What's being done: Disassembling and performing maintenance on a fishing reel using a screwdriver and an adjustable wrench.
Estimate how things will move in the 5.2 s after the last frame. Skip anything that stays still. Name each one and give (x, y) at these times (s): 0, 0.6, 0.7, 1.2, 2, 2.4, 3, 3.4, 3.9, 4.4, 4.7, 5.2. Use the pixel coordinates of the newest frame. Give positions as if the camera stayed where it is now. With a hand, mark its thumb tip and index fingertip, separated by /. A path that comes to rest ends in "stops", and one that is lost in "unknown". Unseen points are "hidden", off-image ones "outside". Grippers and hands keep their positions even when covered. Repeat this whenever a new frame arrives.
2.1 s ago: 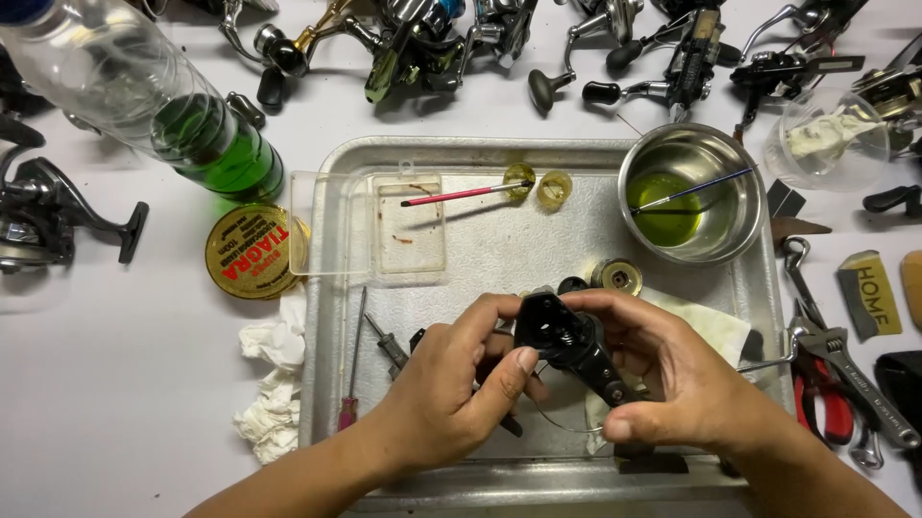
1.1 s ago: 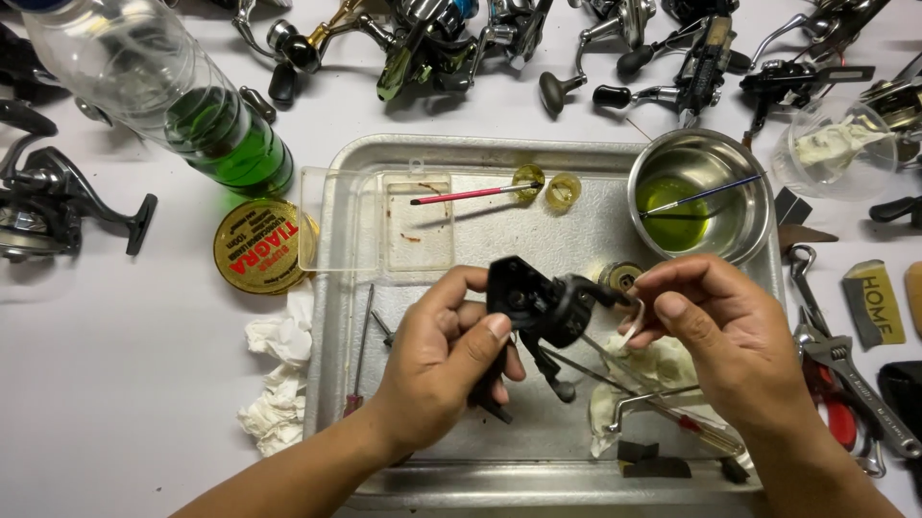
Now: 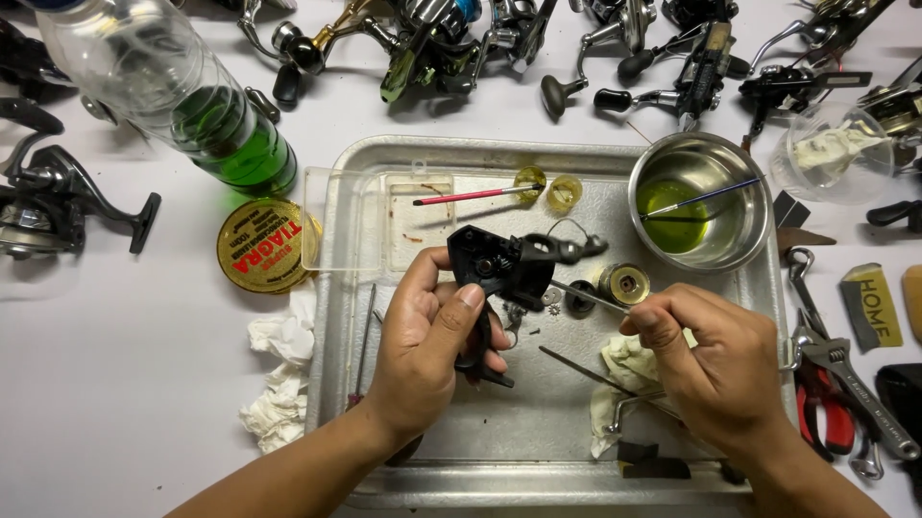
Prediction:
black spinning reel body: (500, 273) (506, 270) (513, 274) (527, 287) (536, 305) (534, 308) (531, 306) (534, 309) (538, 329) (535, 327) (535, 290) (530, 284)
left hand: (475, 292)/(486, 272) (483, 305)/(486, 272) (491, 315)/(485, 278) (526, 354)/(510, 250) (529, 358)/(511, 280) (525, 361)/(500, 291) (523, 363)/(496, 295) (525, 381)/(498, 282) (530, 416)/(501, 304) (522, 405)/(494, 298) (518, 333)/(511, 259) (515, 316)/(502, 242)
right hand: (638, 309)/(627, 334) (630, 304)/(634, 308) (640, 296)/(636, 306) (673, 282)/(656, 318) (651, 288)/(641, 313) (644, 295)/(635, 315) (645, 300)/(636, 315) (641, 299)/(624, 308) (622, 326)/(618, 317) (624, 323)/(620, 315) (653, 292)/(651, 293) (678, 291)/(650, 286)

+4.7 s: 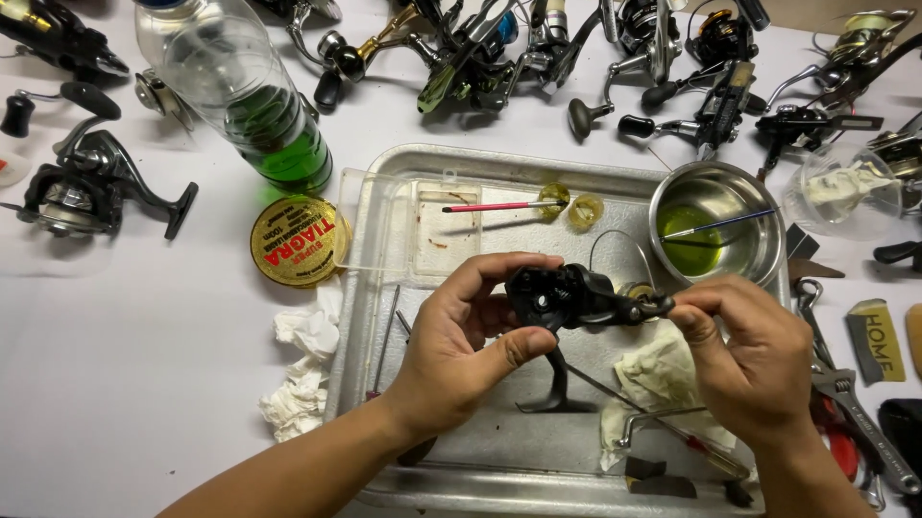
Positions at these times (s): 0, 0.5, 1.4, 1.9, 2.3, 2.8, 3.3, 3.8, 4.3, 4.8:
black spinning reel body: (562, 301) (557, 295) (553, 291) (556, 293) (553, 300) (543, 302) (546, 303) (546, 301) (549, 301) (556, 346)
left hand: (551, 339)/(545, 268) (547, 323)/(536, 252) (541, 319)/(527, 256) (545, 321)/(529, 262) (542, 327)/(533, 268) (537, 317)/(521, 262) (537, 320)/(521, 264) (539, 324)/(523, 267) (543, 328)/(527, 274) (579, 379)/(578, 315)
right hand: (674, 310)/(669, 312) (699, 311)/(670, 305) (645, 327)/(654, 299) (671, 310)/(665, 320) (670, 315)/(669, 318) (670, 313)/(676, 311) (674, 324)/(677, 327) (678, 322)/(677, 330) (678, 322)/(675, 327) (693, 317)/(678, 333)

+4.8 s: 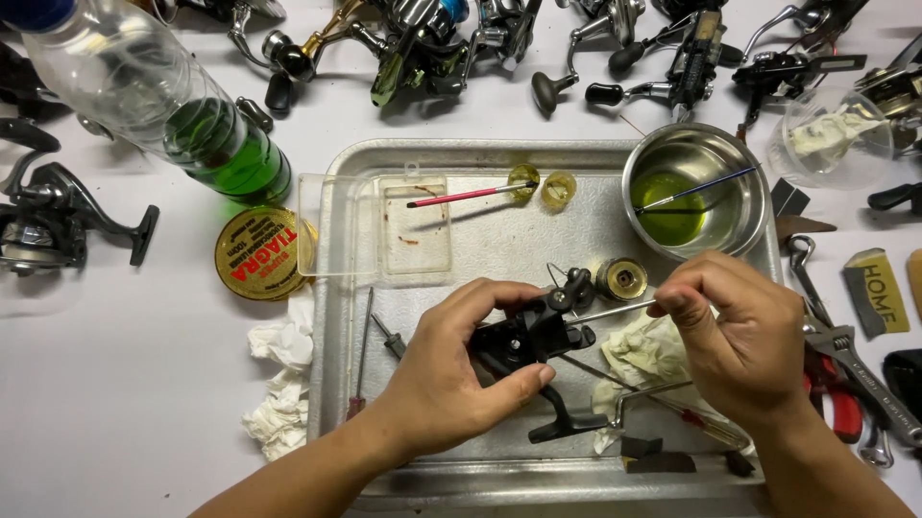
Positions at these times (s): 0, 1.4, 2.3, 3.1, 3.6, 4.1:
black spinning reel body: (527, 337) (538, 343) (539, 346) (499, 346) (486, 348) (485, 379)
chrome offset ring wrench: (671, 386) (671, 386) (671, 386) (634, 401) (766, 385) (663, 450)
left hand: (549, 370)/(544, 303) (539, 361)/(550, 304) (534, 351)/(549, 307) (482, 311)/(509, 312) (472, 294)/(490, 318) (476, 316)/(497, 348)
right hand: (667, 293)/(656, 310) (681, 341)/(667, 343) (679, 353)/(665, 347) (656, 396)/(663, 389) (783, 393)/(738, 350) (678, 460)/(645, 407)

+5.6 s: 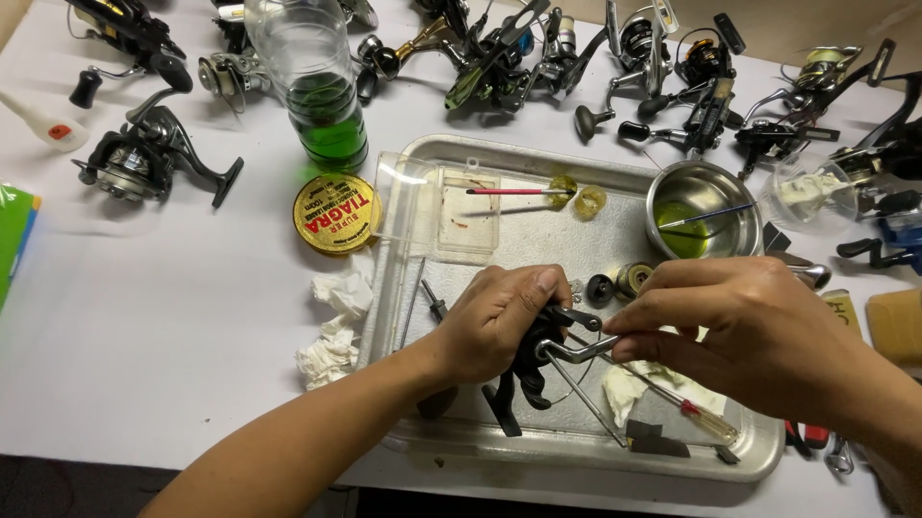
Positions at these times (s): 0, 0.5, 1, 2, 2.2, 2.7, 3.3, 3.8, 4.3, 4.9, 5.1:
black spinning reel body: (533, 353) (540, 358) (543, 358) (526, 337) (527, 338) (523, 334) (536, 304) (552, 302) (553, 319) (553, 281) (554, 281)
chrome offset ring wrench: (634, 334) (632, 342) (626, 355) (589, 387) (580, 382) (570, 386) (597, 359) (641, 353) (694, 281) (740, 244) (749, 248)
left hand: (556, 276)/(562, 321) (557, 288)/(566, 326) (552, 287)/(567, 326) (508, 263)/(544, 297) (509, 263)/(543, 298) (504, 259)/(535, 299) (534, 252)/(558, 263) (557, 262)/(569, 254) (566, 287)/(569, 253) (538, 239)/(519, 231) (537, 238)/(522, 226)
right hand: (616, 352)/(609, 335) (618, 360)/(617, 344) (610, 366)/(618, 350) (574, 381)/(571, 377) (573, 387)/(564, 386) (574, 388)/(559, 388) (603, 359)/(589, 358) (646, 345)/(633, 339) (698, 290)/(674, 286) (743, 243)/(724, 243) (752, 248)/(735, 244)

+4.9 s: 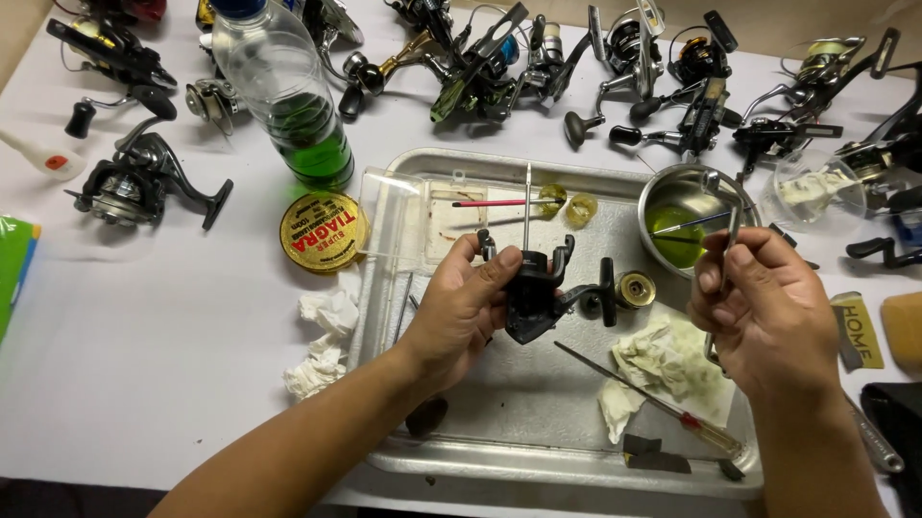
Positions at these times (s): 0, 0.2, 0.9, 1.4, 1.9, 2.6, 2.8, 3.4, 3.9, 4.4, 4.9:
black spinning reel body: (534, 295) (536, 296) (553, 341) (553, 332) (545, 293) (546, 299) (539, 297) (554, 375) (557, 348) (572, 299) (579, 314)
chrome offset ring wrench: (729, 252) (739, 255) (712, 274) (717, 278) (712, 277) (709, 277) (704, 276) (676, 307) (664, 307) (695, 292) (698, 288)
left hand: (514, 254)/(501, 245) (512, 254)/(505, 238) (540, 287)/(548, 281) (534, 278)/(556, 256) (508, 248)/(522, 269) (512, 256)/(518, 245) (501, 246)/(524, 249) (557, 303)/(575, 336) (531, 277)/(579, 311) (572, 334)/(574, 287) (576, 362)/(572, 300)
right hand: (732, 251)/(713, 251) (741, 256)/(723, 252) (711, 284)/(691, 277) (718, 288)/(705, 277) (713, 287)/(700, 278) (712, 292)/(711, 278) (708, 292)/(707, 277) (643, 336)/(619, 314) (629, 327)/(624, 318) (665, 302)/(661, 299) (664, 308)/(652, 305)

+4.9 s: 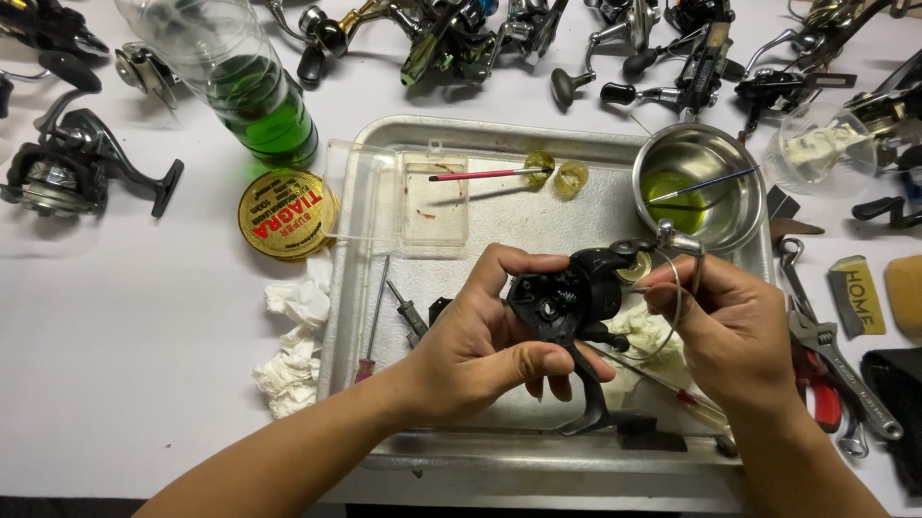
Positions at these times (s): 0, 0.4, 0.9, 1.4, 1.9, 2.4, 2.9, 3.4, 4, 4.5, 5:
black spinning reel body: (568, 299) (575, 329) (574, 344) (572, 334) (571, 321) (570, 316) (573, 314) (573, 313) (575, 311) (573, 306) (572, 303)
chrome offset ring wrench: (697, 265) (663, 278) (655, 278) (686, 276) (711, 275) (718, 282) (724, 284) (723, 280) (728, 283) (734, 289) (742, 293)
left hand: (564, 358)/(559, 287) (574, 409)/(565, 301) (572, 422)/(548, 327) (569, 403)/(537, 316) (569, 388)/(545, 302) (565, 381)/(547, 296) (567, 381)/(551, 293) (568, 379)/(550, 292) (569, 379)/(551, 289) (564, 362)/(547, 278) (562, 353)/(548, 269)
right hand: (660, 289)/(647, 285) (639, 297)/(628, 316) (628, 310)/(630, 321) (651, 306)/(641, 310) (660, 306)/(655, 304) (664, 301)/(659, 308) (675, 296)/(668, 316) (672, 299)/(663, 308) (674, 302)/(665, 305) (676, 297)/(672, 312) (669, 300)/(668, 303)

